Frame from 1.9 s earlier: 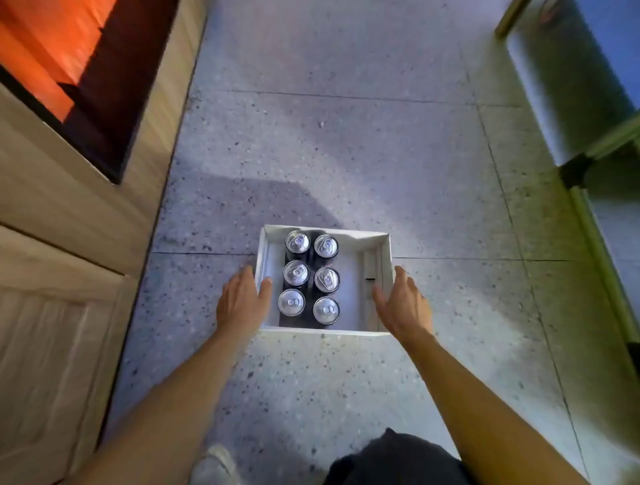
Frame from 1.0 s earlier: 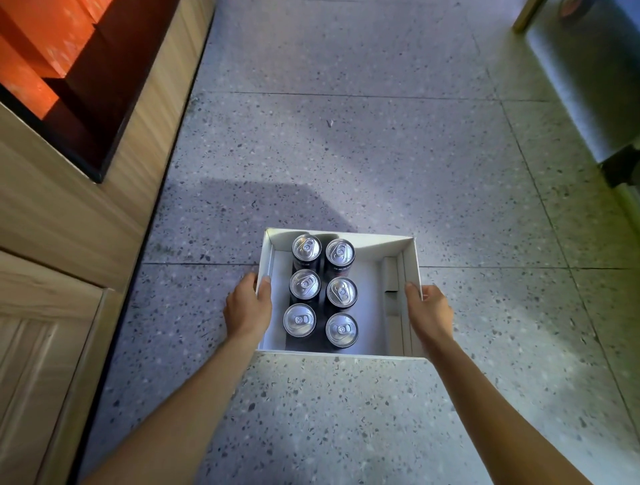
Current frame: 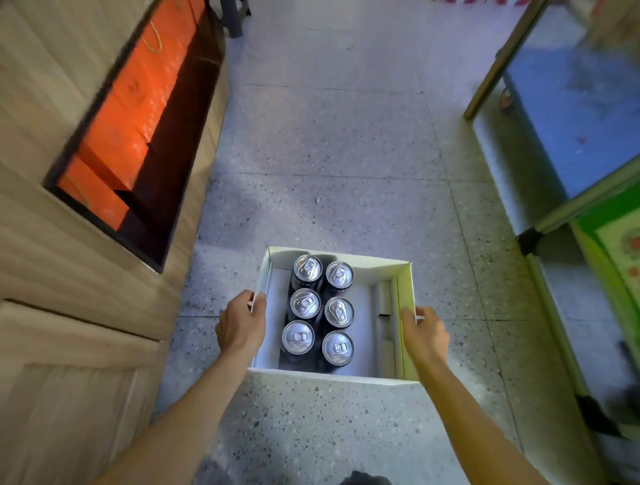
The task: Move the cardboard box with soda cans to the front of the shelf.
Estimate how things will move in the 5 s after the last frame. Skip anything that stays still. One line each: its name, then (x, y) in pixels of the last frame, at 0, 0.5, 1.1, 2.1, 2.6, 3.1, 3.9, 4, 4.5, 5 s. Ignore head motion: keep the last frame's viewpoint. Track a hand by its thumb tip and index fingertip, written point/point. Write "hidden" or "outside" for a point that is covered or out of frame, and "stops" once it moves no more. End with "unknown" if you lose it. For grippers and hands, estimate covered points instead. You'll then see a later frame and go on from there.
white cardboard box: (336, 317) outside outside outside outside outside outside outside outside outside
left hand: (260, 291)/(252, 314) outside outside outside outside outside outside outside outside outside
right hand: (410, 305)/(414, 306) outside outside outside outside outside outside outside outside outside

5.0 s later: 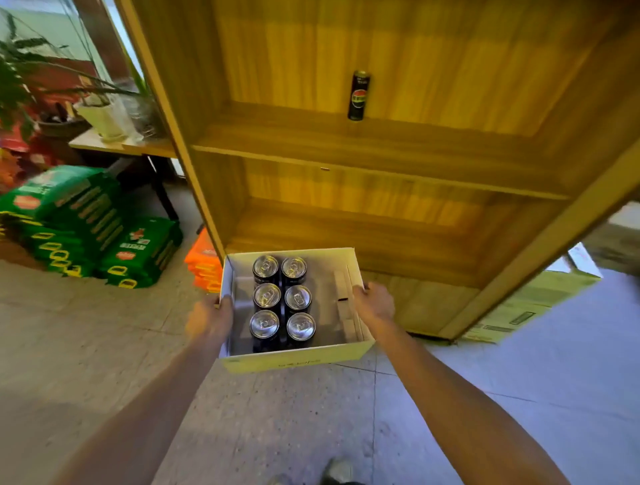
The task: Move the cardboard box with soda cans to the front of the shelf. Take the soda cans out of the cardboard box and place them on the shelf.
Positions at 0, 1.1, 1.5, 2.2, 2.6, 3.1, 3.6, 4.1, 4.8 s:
white cardboard box: (295, 308) (342, 340) (336, 354) stops
black Pepsi can: (267, 298) (267, 298) (267, 298) (267, 298) (267, 298) (267, 298) (324, 346) (323, 342) (332, 259)
black Pepsi can: (297, 301) (297, 301) (297, 301) (297, 301) (297, 301) (297, 301) (336, 350) (339, 347) (354, 264)
left hand: (231, 296)/(229, 314) (312, 327)/(311, 335) (309, 342)/(310, 348) (309, 341)/(309, 347) (310, 338)/(309, 341) (328, 353)/(326, 344) (328, 352)/(325, 343) (327, 345)/(325, 336) (341, 246)/(339, 237)
right hand: (361, 288)/(361, 294) (377, 342)/(379, 342) (366, 353)/(367, 354) (364, 352)/(365, 353) (360, 351)/(366, 350) (334, 352)/(340, 346) (330, 354)/(336, 346) (335, 345)/(341, 341) (348, 249)/(357, 245)

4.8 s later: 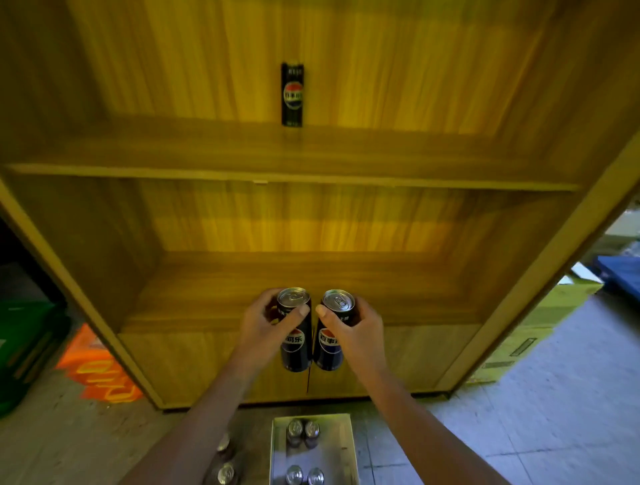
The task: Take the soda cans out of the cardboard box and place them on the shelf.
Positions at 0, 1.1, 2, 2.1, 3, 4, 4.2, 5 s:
black Pepsi can: (294, 329) (293, 90) (292, 108) (292, 110) (289, 102) stops
black Pepsi can: (333, 329) (331, 94) (322, 106) (321, 111) (314, 97) stops
left hand: (308, 303)/(300, 287) (305, 70)/(293, 62) (301, 111)/(287, 94) (299, 115)/(286, 99) (296, 106)/(285, 91) (297, 117)/(284, 115) (303, 135)/(293, 129) (322, 249)/(307, 234)
right hand: (320, 305)/(332, 294) (315, 80)/(329, 76) (312, 116)/(326, 107) (315, 125)/(326, 116) (310, 107)/(317, 101) (321, 121)/(330, 113) (321, 128)/(329, 118) (337, 243)/(341, 224)

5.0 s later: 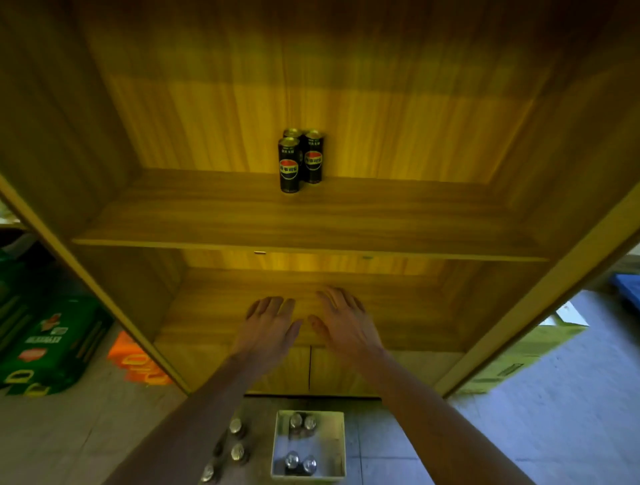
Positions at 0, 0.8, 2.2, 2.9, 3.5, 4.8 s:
black Pepsi can: (296, 424) (296, 424) (293, 423) (265, 340) (251, 207) (284, 174)
black Pepsi can: (310, 425) (310, 425) (309, 424) (308, 344) (314, 215) (315, 172)
left hand: (299, 325)/(291, 306) (290, 445)/(286, 438) (299, 430)/(295, 419) (279, 341)/(268, 318) (269, 201)/(250, 186) (293, 170)/(280, 159)
right hand: (312, 320)/(320, 297) (313, 447)/(319, 434) (303, 428)/(312, 418) (297, 340)/(320, 327) (302, 196)/(330, 196) (305, 164)/(319, 157)

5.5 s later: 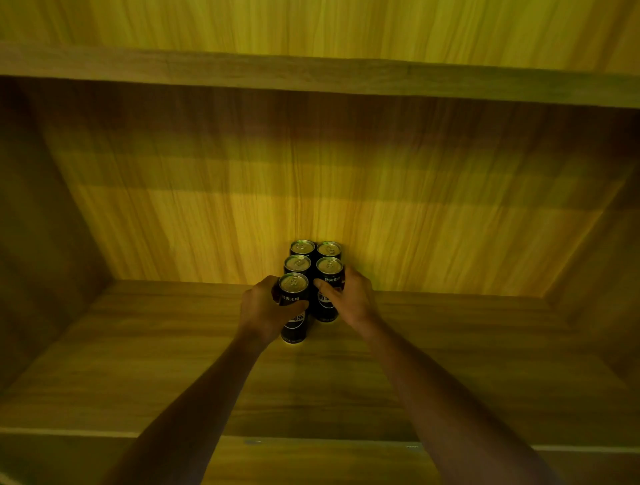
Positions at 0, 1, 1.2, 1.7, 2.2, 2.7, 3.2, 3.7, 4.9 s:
black Pepsi can: (294, 308) (295, 291) stops
black Pepsi can: (328, 289) (329, 274) stops
left hand: (307, 306)/(290, 285) outside/(282, 412) outside outside outside outside outside outside outside/(221, 484)
right hand: (316, 282)/(333, 270) (328, 477)/(358, 413) outside outside outside outside outside outside outside

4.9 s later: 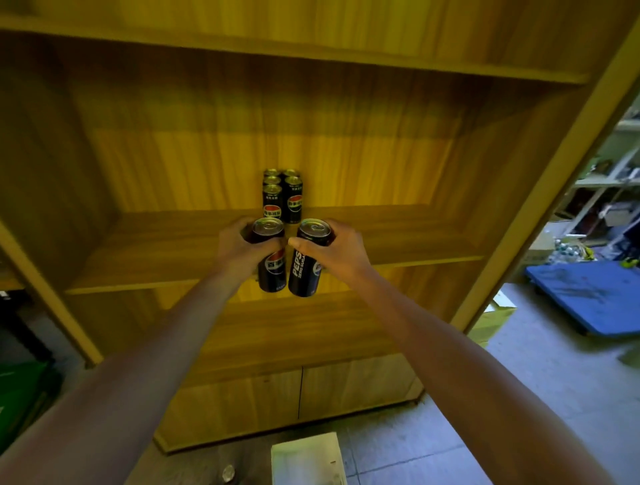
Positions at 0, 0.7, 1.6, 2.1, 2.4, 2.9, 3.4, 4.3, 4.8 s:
black Pepsi can: (270, 255) (274, 225) (273, 214) (276, 216) (277, 215) (276, 220) (276, 220) hidden hidden
black Pepsi can: (309, 257) (307, 222) (299, 205) (298, 206) (299, 205) (299, 209) (299, 209) hidden hidden
left hand: (286, 243)/(270, 227) (280, 224)/(273, 209) (280, 214)/(271, 200) (283, 214)/(270, 205) (289, 212)/(278, 198) (289, 251)/(272, 236) (288, 319)/(271, 300) outside outside
right hand: (293, 241)/(305, 233) (295, 219)/(302, 209) (285, 201)/(292, 191) (284, 199)/(296, 192) (288, 204)/(297, 192) (312, 245)/(324, 223) (311, 311)/(318, 291) outside/(242, 479) outside

